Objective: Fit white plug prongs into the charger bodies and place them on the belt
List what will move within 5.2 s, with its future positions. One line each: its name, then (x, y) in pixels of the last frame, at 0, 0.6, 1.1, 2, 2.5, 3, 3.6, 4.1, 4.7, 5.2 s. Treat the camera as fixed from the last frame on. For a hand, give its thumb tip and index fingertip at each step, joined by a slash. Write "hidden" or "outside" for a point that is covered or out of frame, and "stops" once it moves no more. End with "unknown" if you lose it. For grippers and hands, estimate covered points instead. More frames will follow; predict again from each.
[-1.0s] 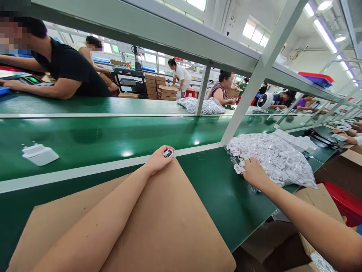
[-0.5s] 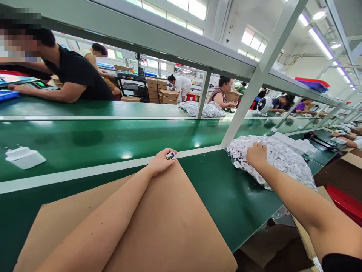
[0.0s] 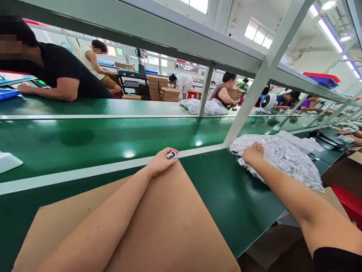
white charger body: (171, 155) (170, 155) (171, 155) (170, 152) (181, 179) (176, 181) (176, 183) (178, 186) stops
white plug prong cap: hidden hidden hidden (222, 165) (210, 157) (188, 172) (187, 173) (187, 176) (178, 183) (177, 185)
left hand: (176, 162)/(177, 154) (178, 162)/(177, 155) (178, 162)/(177, 154) (181, 154)/(174, 149) (190, 186)/(189, 175) (180, 188)/(179, 181) (180, 188)/(179, 182) (184, 191)/(183, 184) (184, 190)/(180, 187) (184, 190)/(180, 188)
right hand: (241, 154)/(247, 149) (242, 153)/(245, 146) (237, 156)/(241, 153) (223, 164)/(225, 158) (214, 161)/(211, 154) (190, 173)/(188, 163) (187, 175)/(187, 165) (184, 179)/(187, 171) (180, 182)/(177, 178) (180, 182)/(178, 181)

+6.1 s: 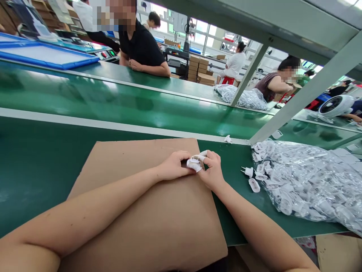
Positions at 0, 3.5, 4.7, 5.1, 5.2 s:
white plug prong cap: (228, 139) (228, 139) (223, 141) (210, 148) (206, 158)
left hand: (197, 170)/(194, 167) (144, 177)/(156, 159) (148, 169)/(148, 155) (191, 132)/(188, 121) (204, 130)/(195, 116)
right hand: (194, 163)/(193, 161) (199, 156)/(201, 153) (227, 143)/(230, 134) (214, 149)/(213, 143) (209, 156)/(208, 148)

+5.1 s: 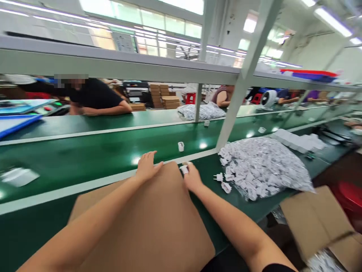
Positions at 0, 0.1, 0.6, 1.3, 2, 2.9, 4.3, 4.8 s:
white charger body: (181, 147) (181, 147) (176, 150) (160, 194) (160, 194) (161, 195) (164, 196) (161, 196)
white plug prong cap: (184, 168) (185, 179) (188, 172) (172, 182) (165, 188) (165, 186) (168, 183) (160, 191)
left hand: (162, 161)/(156, 152) (174, 153)/(162, 144) (175, 151)/(173, 145) (167, 196)/(168, 187) (168, 198)/(172, 184) (168, 200)/(171, 191) (172, 204)/(168, 191) (171, 199)/(167, 198)
right hand: (186, 169)/(184, 164) (183, 177)/(181, 170) (185, 172)/(186, 166) (176, 179)/(175, 175) (169, 186)/(170, 182) (169, 187)/(171, 177) (173, 183)/(172, 178) (172, 191)/(166, 185)

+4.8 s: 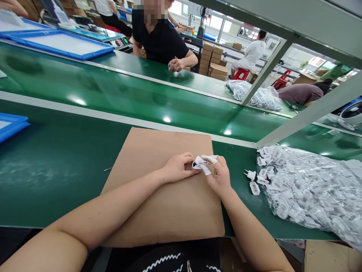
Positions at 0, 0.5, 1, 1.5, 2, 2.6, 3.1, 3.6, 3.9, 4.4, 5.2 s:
white charger body: (196, 165) (196, 165) (198, 165) (198, 165) (195, 162) (195, 166) (195, 164) (196, 164) (196, 165) (197, 164) (185, 155)
white plug prong cap: (199, 161) (199, 161) (202, 159) (205, 159) (204, 161) (199, 163) (199, 161) (199, 161) (199, 162) (199, 161) (190, 156)
left hand: (200, 172)/(196, 168) (200, 171)/(196, 167) (199, 172)/(197, 167) (200, 172)/(196, 167) (198, 174)/(199, 154) (198, 172)/(200, 168) (200, 171)/(197, 168) (200, 171)/(198, 169) (200, 172)/(198, 169) (200, 172)/(197, 170) (200, 168)/(202, 163)
right hand: (205, 165)/(202, 157) (205, 165)/(199, 156) (206, 161)/(204, 155) (207, 158)/(206, 154) (206, 159)/(205, 158) (204, 166)/(198, 158) (203, 167)/(195, 160) (204, 167)/(196, 162) (205, 167)/(197, 164) (206, 166)/(198, 166) (203, 159)/(201, 153)

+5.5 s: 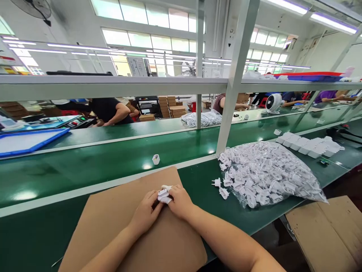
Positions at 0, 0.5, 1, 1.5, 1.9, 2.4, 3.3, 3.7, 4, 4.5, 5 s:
white charger body: (164, 197) (156, 178) (123, 163) (111, 165) stops
white plug prong cap: (163, 193) (151, 176) (120, 159) (108, 161) stops
white charger body: (156, 159) (156, 159) (156, 159) (148, 166) (141, 207) (135, 207) (139, 199) (135, 201) stops
white plug prong cap: (217, 183) (217, 183) (217, 183) (217, 183) (213, 182) (165, 181) (165, 188) (157, 195) stops
left hand: (163, 199)/(166, 195) (152, 179)/(151, 180) (136, 157)/(119, 155) (150, 170)/(149, 165) (166, 202)/(164, 191) (165, 203)/(164, 196) (165, 202)/(165, 195) (165, 201)/(163, 198) stops
right hand: (161, 199)/(161, 192) (163, 197)/(165, 184) (163, 200)/(164, 182) (169, 194)/(167, 182) (215, 188)/(211, 182) (160, 184)/(164, 178) (160, 189)/(163, 182) (158, 195)/(157, 191) (160, 197)/(154, 195) (159, 196)/(154, 196) (162, 194)/(158, 196)

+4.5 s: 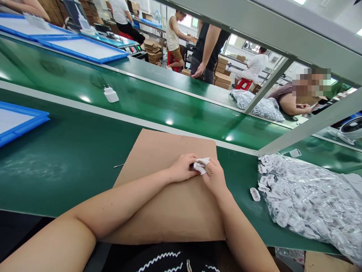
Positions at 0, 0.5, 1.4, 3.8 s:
white charger body: (195, 166) (196, 164) (200, 165) (205, 122)
white plug prong cap: (199, 164) (199, 162) (201, 163) (187, 118)
left hand: (200, 171)/(201, 167) (200, 170)/(200, 167) (202, 173)/(200, 169) (196, 125)/(186, 113)
right hand: (201, 166)/(196, 163) (202, 165)/(198, 164) (205, 168)/(199, 167) (195, 162)/(203, 150)

